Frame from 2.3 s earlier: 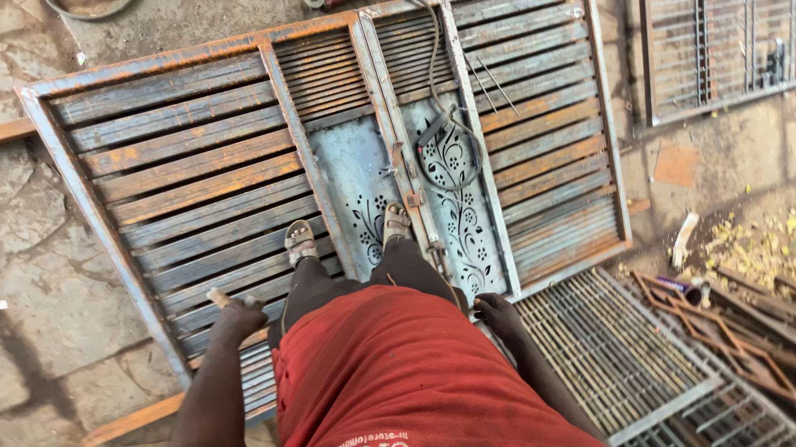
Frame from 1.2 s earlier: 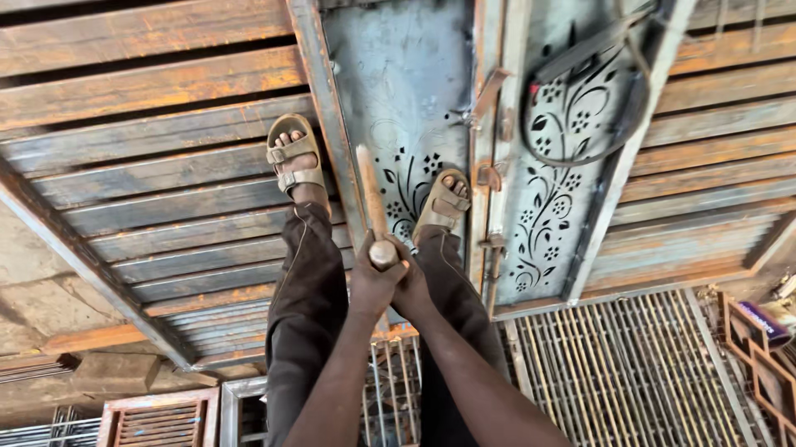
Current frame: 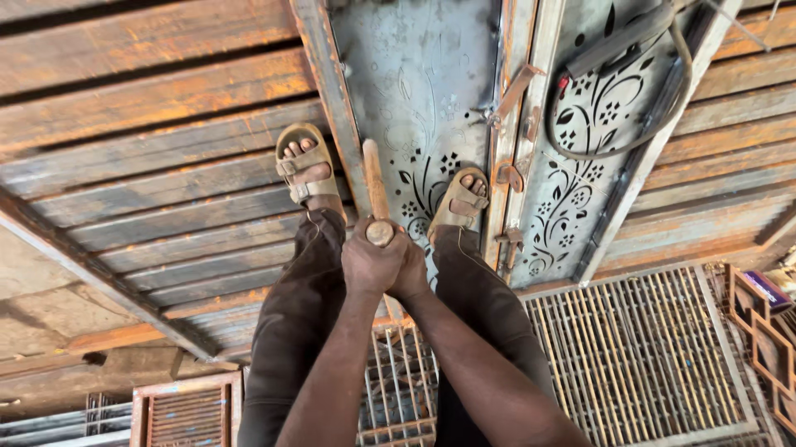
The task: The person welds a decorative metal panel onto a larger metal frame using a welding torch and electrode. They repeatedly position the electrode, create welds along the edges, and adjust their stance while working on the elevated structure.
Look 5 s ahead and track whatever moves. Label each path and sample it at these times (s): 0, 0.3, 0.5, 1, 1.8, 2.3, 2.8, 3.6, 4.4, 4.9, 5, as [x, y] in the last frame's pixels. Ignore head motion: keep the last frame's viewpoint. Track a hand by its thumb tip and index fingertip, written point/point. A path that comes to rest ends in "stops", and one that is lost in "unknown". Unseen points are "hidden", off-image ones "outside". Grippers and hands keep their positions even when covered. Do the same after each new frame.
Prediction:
wooden-handled hammer: [376, 199] [368, 197] [365, 195] [377, 198] [368, 184] [370, 159] [388, 154] [373, 163] [367, 172] stops
welding electrode holder with cable: [616, 43] [616, 43] [616, 43] [616, 43] [616, 43] [616, 43] [639, 6] [577, 163] [437, 149] [423, 146] [422, 143]
left hand: [401, 234]/[380, 223] [397, 237]/[382, 232] [394, 232]/[377, 229] [400, 229]/[382, 221] [391, 209]/[365, 193] [387, 191]/[362, 175] [402, 191]/[373, 164] [387, 190]/[368, 184] stops
right hand: [364, 263]/[378, 234] [363, 264]/[377, 232] [362, 260]/[375, 225] [364, 257]/[380, 225] [518, 252]/[521, 213] [647, 190]/[637, 168] [630, 7]/[640, 6] [560, 208]/[571, 172] [408, 186]/[452, 143] [399, 185]/[437, 139] [400, 185]/[438, 138]

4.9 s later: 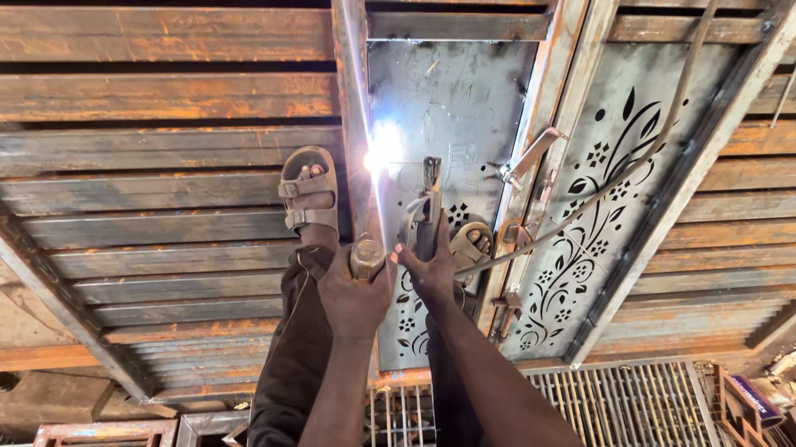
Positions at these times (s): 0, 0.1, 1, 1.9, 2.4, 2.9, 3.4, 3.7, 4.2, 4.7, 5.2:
wooden-handled hammer: [369, 226] [369, 226] [366, 231] [366, 235] [369, 233] [378, 232] [386, 229] [386, 228] [383, 258] stops
welding electrode holder with cable: [428, 214] [426, 210] [425, 204] [419, 204] [423, 204] [430, 201] [484, 240] [497, 263] [466, 253] [443, 254] [435, 246]
left hand: [391, 252]/[366, 243] [387, 253]/[364, 245] [388, 253]/[364, 248] [389, 253]/[362, 242] [392, 255]/[366, 245] [398, 254]/[373, 243] [406, 255]/[380, 241] [403, 257]/[377, 240] [400, 286]/[379, 284] [402, 275]/[382, 276] [402, 281]/[382, 276]
right hand: [398, 248]/[442, 209] [399, 248]/[443, 208] [400, 241]/[434, 201] [397, 241]/[433, 198] [398, 242]/[432, 200] [404, 240]/[439, 199] [449, 265]/[484, 243] [453, 282]/[479, 258] [427, 283]/[472, 253] [412, 287]/[452, 250] [412, 285]/[448, 243]

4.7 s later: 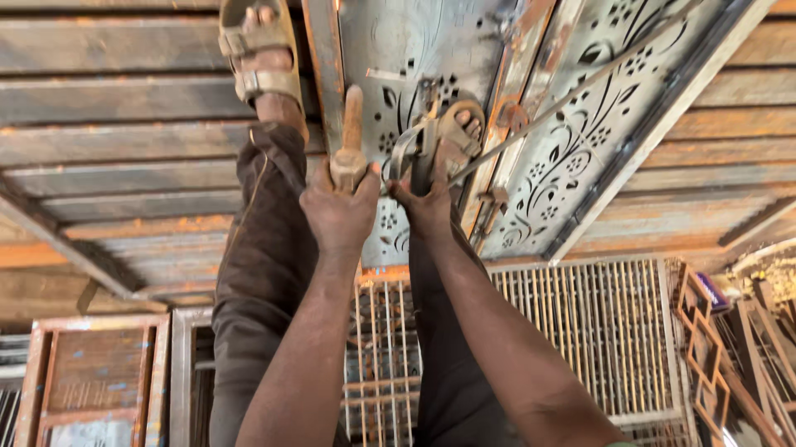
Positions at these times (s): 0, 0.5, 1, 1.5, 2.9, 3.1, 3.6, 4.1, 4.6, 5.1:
wooden-handled hammer: [350, 140] [352, 142] [350, 157] [353, 158] [353, 163] [356, 163] [353, 161] [355, 162] [358, 150] [358, 143]
welding electrode holder with cable: [423, 143] [414, 133] [405, 140] [405, 139] [403, 137] [402, 138] [403, 134] [404, 134] [418, 121] [410, 121]
left hand: [372, 166]/[347, 166] [372, 172]/[348, 166] [377, 184]/[348, 168] [380, 185]/[353, 172] [380, 189]/[350, 169] [380, 188]/[353, 170] [380, 190]/[352, 169] [380, 192]/[354, 170] [381, 185]/[353, 160] [377, 182]/[350, 157]
right hand: [387, 184]/[434, 141] [386, 181]/[430, 133] [377, 185]/[422, 135] [376, 187]/[421, 139] [375, 182]/[419, 135] [375, 183]/[419, 136] [377, 182]/[421, 134] [377, 181]/[421, 132] [386, 172]/[433, 130] [379, 171]/[424, 124]

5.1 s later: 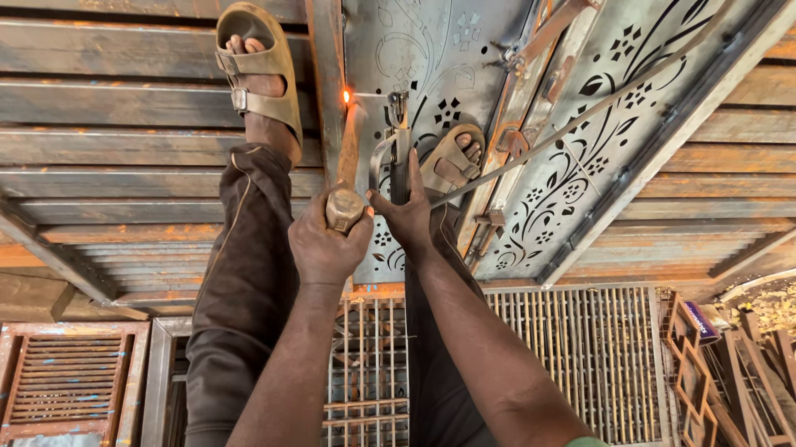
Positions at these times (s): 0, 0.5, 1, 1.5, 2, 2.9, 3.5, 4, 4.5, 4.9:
wooden-handled hammer: [348, 171] [344, 181] [343, 182] [348, 179] [352, 177] [347, 143] [368, 161] [365, 240] [356, 232] [353, 249]
welding electrode holder with cable: [399, 149] [395, 154] [392, 153] [425, 171] [462, 192] [550, 246] [548, 290] [553, 357] [477, 285] [443, 240]
left hand: [366, 209]/[340, 184] [368, 210]/[341, 189] [367, 211]/[341, 189] [370, 209]/[344, 189] [372, 208]/[352, 191] [364, 159]/[335, 149] [393, 193]/[371, 169] [378, 284]/[353, 240] [372, 266]/[348, 238] [368, 274]/[347, 259]
right hand: [369, 197]/[413, 153] [366, 199]/[409, 153] [365, 197]/[406, 152] [377, 193]/[417, 154] [441, 202]/[454, 183] [576, 250]/[539, 239] [558, 315]/[529, 289] [532, 379]/[547, 354] [448, 323]/[472, 298] [412, 272]/[436, 248]

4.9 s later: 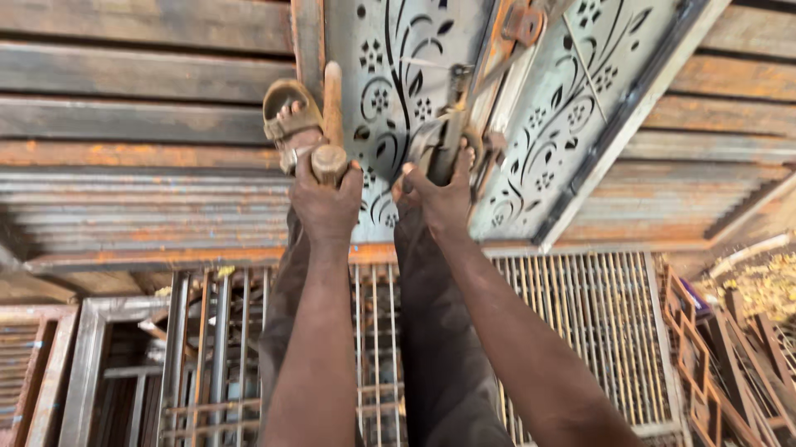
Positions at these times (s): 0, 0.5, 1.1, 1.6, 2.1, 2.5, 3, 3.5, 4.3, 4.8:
wooden-handled hammer: [331, 128] [329, 137] [327, 138] stops
welding electrode holder with cable: [448, 130] [392, 108] [384, 112] [380, 117] [375, 117] [375, 115] [376, 114] stops
left hand: [352, 165]/[323, 145] [349, 171]/[324, 151] [346, 170]/[322, 152] [350, 174]/[322, 154] [349, 174]/[321, 152] [350, 173]/[319, 151] [351, 176]/[323, 155] [348, 176]/[321, 152] [348, 174]/[325, 151] [350, 176]/[328, 162]
right hand: [409, 172]/[439, 148] [363, 150]/[407, 110] [357, 151]/[396, 113] [352, 160]/[396, 119] [347, 160]/[393, 116] [349, 159]/[392, 116] [348, 154]/[392, 112] [349, 151]/[389, 109] stops

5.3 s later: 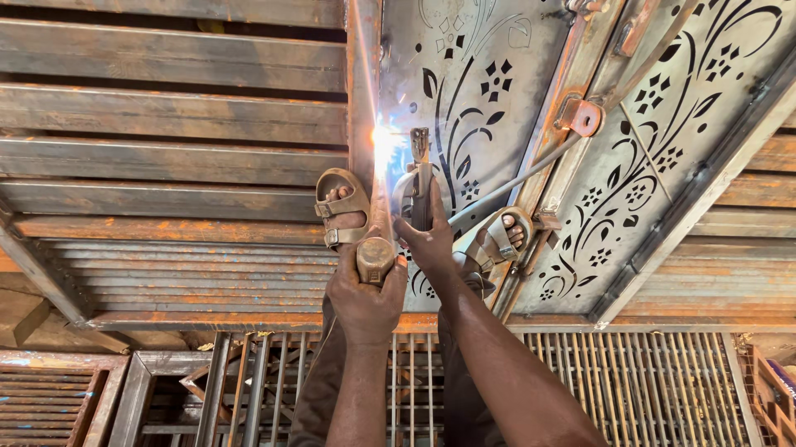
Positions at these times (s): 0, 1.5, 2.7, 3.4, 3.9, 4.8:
wooden-handled hammer: [377, 226] [387, 210] [392, 184] [321, 278] [466, 209] [525, 119]
welding electrode holder with cable: [420, 181] [505, 233] [581, 276] outside [651, 277] [626, 76]
left hand: [397, 259]/[375, 232] [403, 247]/[383, 233] [411, 203]/[389, 180] [337, 332]/[318, 294] [473, 237]/[455, 225] [553, 125]/[525, 137]
right hand: [395, 221]/[433, 179] [508, 249]/[502, 229] [590, 289]/[561, 270] [755, 361]/outside [625, 315]/[684, 249] [629, 155]/[656, 58]

